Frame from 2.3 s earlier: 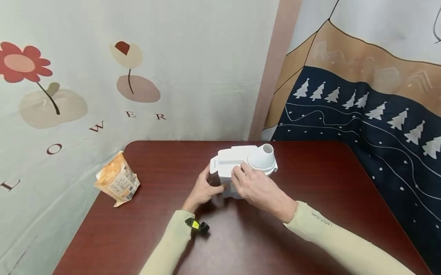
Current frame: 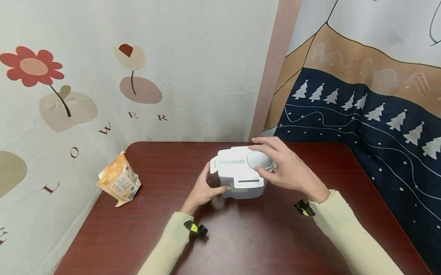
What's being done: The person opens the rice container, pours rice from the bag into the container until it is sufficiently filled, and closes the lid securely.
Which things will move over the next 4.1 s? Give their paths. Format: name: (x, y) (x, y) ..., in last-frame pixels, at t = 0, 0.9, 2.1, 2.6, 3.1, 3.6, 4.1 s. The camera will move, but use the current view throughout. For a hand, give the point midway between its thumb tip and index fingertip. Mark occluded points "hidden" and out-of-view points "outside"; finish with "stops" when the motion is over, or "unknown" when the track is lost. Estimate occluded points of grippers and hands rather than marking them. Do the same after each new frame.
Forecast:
right hand: (247, 159) (260, 153) (258, 162) (257, 161) (257, 163) (254, 168) (252, 169)

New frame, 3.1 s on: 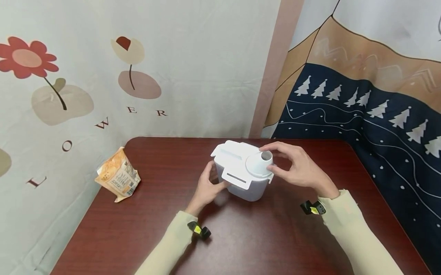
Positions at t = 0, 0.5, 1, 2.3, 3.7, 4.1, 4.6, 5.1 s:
right hand: (258, 160) (255, 166) (253, 167) (250, 169) (243, 181) (243, 184) (244, 179) (245, 175)

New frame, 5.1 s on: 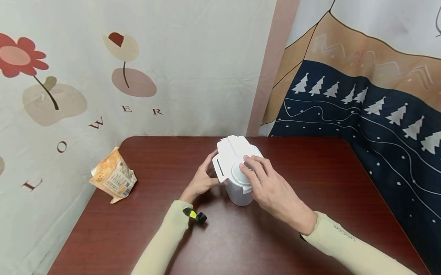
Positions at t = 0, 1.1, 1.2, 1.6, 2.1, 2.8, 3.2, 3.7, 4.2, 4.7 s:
right hand: (243, 175) (243, 178) (243, 178) (243, 181) (241, 183) (240, 170) (239, 148) (235, 138) (228, 140) (226, 143)

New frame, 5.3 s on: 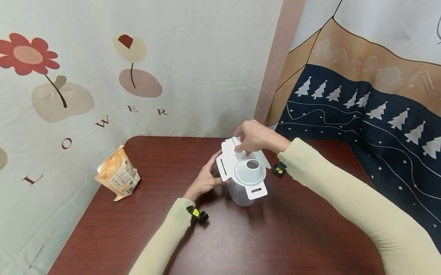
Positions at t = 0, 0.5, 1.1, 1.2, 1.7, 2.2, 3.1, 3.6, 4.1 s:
clear plastic container: (240, 194) (242, 191) (242, 176) (243, 175) stops
white lid with spout: (243, 164) (246, 160) (265, 148) (269, 148) (290, 150) (300, 165) (299, 182) stops
right hand: (229, 143) (233, 139) (256, 126) (262, 125) (284, 130) (293, 147) (289, 166) stops

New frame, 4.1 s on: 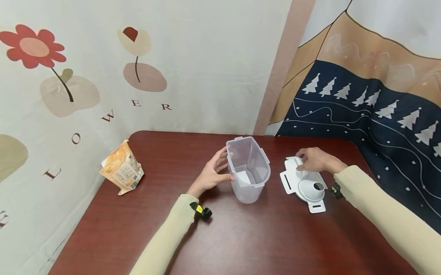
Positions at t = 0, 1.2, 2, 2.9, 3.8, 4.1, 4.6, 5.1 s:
left hand: (226, 161) (226, 162) (226, 162) (225, 162) (196, 151) (178, 145) (135, 141) (108, 147)
right hand: (292, 163) (272, 159) (255, 170) stops

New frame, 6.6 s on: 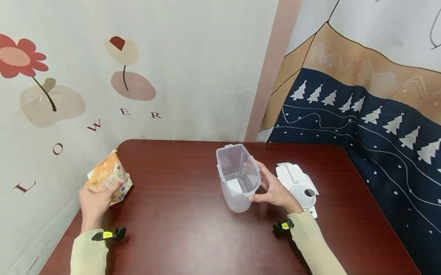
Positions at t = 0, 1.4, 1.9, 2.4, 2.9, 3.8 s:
clear plastic container: (238, 178) (238, 178) (238, 178) (239, 178) (238, 178) (245, 187)
orange rice bag: (110, 178) (136, 180) (153, 177) (170, 174) (184, 168) (215, 163)
left hand: (108, 180) (135, 182) (153, 177) (171, 174) (185, 168) (218, 162)
right hand: (243, 178) (243, 177) (243, 177) (243, 178) (244, 177) (261, 165)

